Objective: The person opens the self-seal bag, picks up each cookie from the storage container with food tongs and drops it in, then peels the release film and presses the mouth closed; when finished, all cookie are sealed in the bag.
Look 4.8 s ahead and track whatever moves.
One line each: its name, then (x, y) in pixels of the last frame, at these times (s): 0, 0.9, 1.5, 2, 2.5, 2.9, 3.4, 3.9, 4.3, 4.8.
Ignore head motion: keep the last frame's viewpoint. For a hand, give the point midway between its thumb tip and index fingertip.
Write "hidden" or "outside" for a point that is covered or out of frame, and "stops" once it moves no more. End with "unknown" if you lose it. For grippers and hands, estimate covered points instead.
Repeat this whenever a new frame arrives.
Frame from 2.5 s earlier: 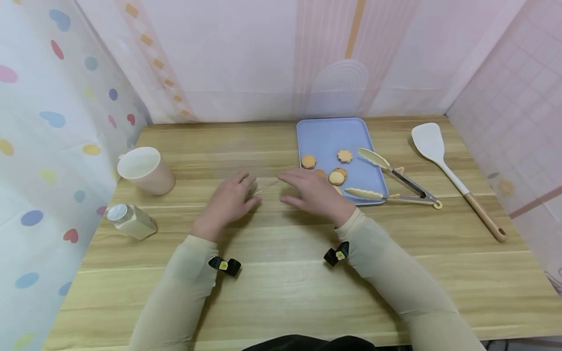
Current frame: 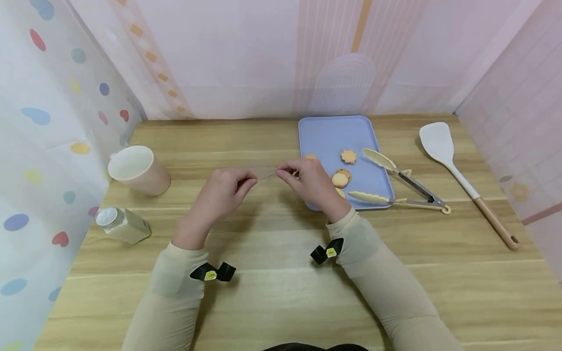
clear plastic self-seal bag: (252, 164) (261, 165) (264, 165) (263, 167) (262, 185) (267, 188) (266, 186) (265, 185) (252, 168) (246, 158)
left hand: (245, 181) (242, 175) (258, 180) (257, 176) (242, 176) (239, 180) (238, 178) (248, 177) (244, 173) (238, 171)
right hand: (264, 173) (271, 157) (253, 170) (260, 170) (253, 181) (264, 172) (267, 172) (262, 180) (271, 177) (267, 175)

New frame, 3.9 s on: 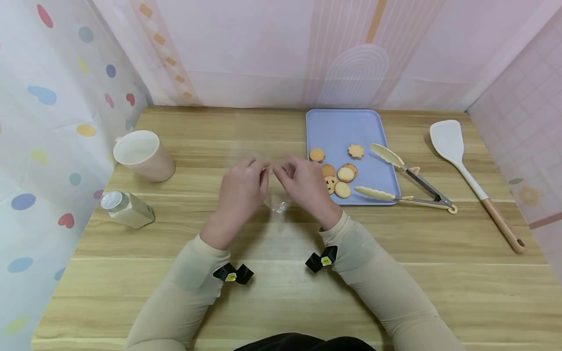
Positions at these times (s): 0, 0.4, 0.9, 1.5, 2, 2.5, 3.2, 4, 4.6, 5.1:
clear plastic self-seal bag: (271, 177) (259, 159) (253, 149) (264, 166) (267, 165) (267, 159) (270, 163) (276, 169) (276, 178) (274, 179)
left hand: (254, 168) (251, 164) (245, 162) (250, 171) (255, 171) (239, 165) (249, 150) (259, 160) (259, 162) (253, 157)
right hand: (268, 172) (277, 170) (273, 167) (267, 152) (269, 167) (279, 159) (271, 163) (274, 166) (274, 165) (259, 171)

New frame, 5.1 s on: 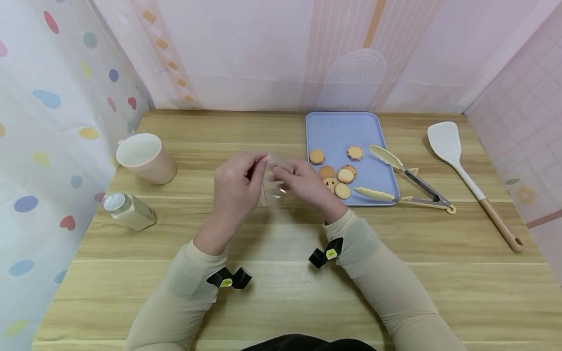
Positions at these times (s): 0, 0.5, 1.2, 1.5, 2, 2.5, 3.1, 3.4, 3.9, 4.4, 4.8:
left hand: (255, 158) (252, 163) (248, 156) (253, 157) (255, 156) (257, 157) (247, 157) (237, 152) (255, 166) (255, 166) (248, 163)
right hand: (260, 172) (263, 168) (275, 159) (273, 158) (290, 168) (259, 166) (273, 164) (284, 163) (278, 166) (277, 160) (301, 167)

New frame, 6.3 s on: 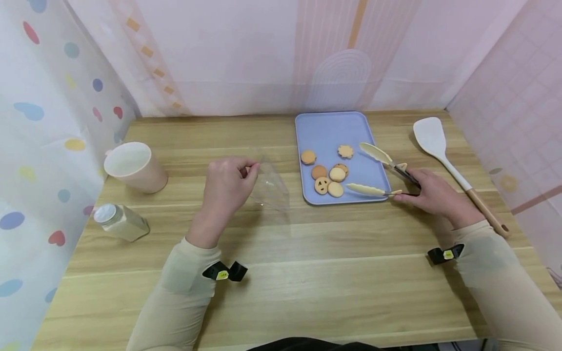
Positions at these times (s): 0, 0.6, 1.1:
metal food tongs with cream tips: (398, 180) (399, 173) (395, 164)
right hand: (383, 187) (387, 177) (384, 168)

